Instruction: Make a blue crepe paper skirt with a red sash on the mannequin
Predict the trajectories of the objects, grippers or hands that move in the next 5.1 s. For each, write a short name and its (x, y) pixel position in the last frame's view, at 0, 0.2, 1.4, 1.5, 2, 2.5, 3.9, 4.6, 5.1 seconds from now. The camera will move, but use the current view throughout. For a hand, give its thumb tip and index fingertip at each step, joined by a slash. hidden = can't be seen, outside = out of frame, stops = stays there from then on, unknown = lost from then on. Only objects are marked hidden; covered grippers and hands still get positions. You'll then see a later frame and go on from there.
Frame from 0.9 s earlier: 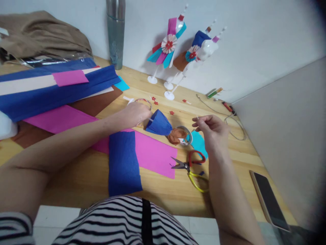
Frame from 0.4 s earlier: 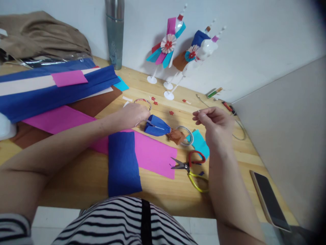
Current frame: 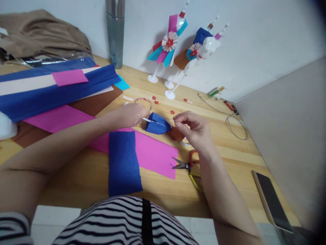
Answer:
thin white tape strip: (171, 120) (171, 121) (167, 129) (167, 124) (176, 120) (166, 127) (169, 120) stops
left hand: (138, 118)/(142, 121) (140, 119)/(144, 123) (141, 116)/(143, 121) (142, 115)/(144, 120) (142, 116)/(146, 119) (142, 120)/(144, 122) (159, 122)/(150, 126) (155, 124)/(151, 126) (162, 116)/(150, 125)
right hand: (175, 122)/(176, 126) (174, 122)/(175, 126) (168, 129)/(171, 133) (168, 125)/(171, 130) (177, 121)/(178, 124) (168, 128)/(170, 132) (171, 122)/(172, 125) stops

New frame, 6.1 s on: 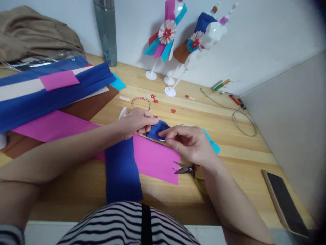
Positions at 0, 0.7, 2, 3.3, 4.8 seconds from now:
thin white tape strip: (162, 140) (160, 126) stops
right hand: (165, 141)/(168, 145) (164, 127)/(163, 131) (163, 127)/(161, 131) (167, 127)/(161, 127) (164, 126)/(162, 130)

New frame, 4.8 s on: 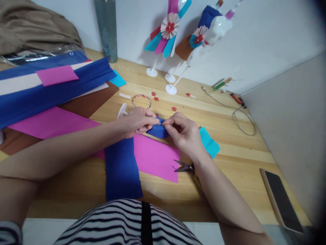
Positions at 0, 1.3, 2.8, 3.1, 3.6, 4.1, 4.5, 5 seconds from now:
right hand: (165, 124)/(163, 128) (162, 133)/(165, 130) (166, 126)/(165, 129) stops

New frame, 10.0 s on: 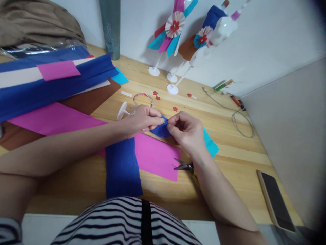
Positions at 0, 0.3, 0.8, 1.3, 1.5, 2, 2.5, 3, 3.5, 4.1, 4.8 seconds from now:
small mannequin with blue crepe skirt and brown top: (162, 129) (162, 128) (162, 128) (162, 129) (161, 129) (161, 129) (161, 128) (163, 128) (163, 123) (164, 120) (164, 120)
thin white tape strip: hidden hidden hidden hidden (162, 122) (165, 122) (168, 123) (171, 123) hidden hidden hidden
left hand: (162, 122)/(154, 127) (161, 121)/(153, 126) (163, 121)/(153, 127) (160, 122)/(152, 127) (156, 124)/(152, 127) (162, 125)/(158, 127) (160, 118)/(152, 126) (161, 121)/(152, 127) (167, 124)/(146, 124) (165, 124)/(146, 126) (155, 124)/(147, 127)
right hand: (168, 125)/(170, 126) (167, 125)/(170, 127) (165, 123)/(170, 127) (166, 123)/(169, 128) (166, 123)/(169, 127) (166, 124)/(169, 128) (166, 123)/(168, 128) (174, 123)/(174, 127) (175, 129)/(173, 128) (177, 122)/(174, 123) (186, 132)/(182, 128)

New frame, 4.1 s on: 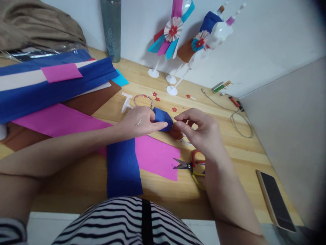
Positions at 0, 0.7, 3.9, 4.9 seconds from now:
small mannequin with blue crepe skirt and brown top: (163, 120) (163, 120) (158, 128) (161, 129)
thin white tape strip: hidden hidden (156, 125) (173, 133)
left hand: (164, 124)/(146, 126) (155, 124)/(147, 127) (158, 133)/(150, 133) (153, 136)/(147, 136)
right hand: (176, 122)/(173, 123) (185, 132)/(181, 128) (162, 123)/(167, 130) (179, 135)/(180, 137)

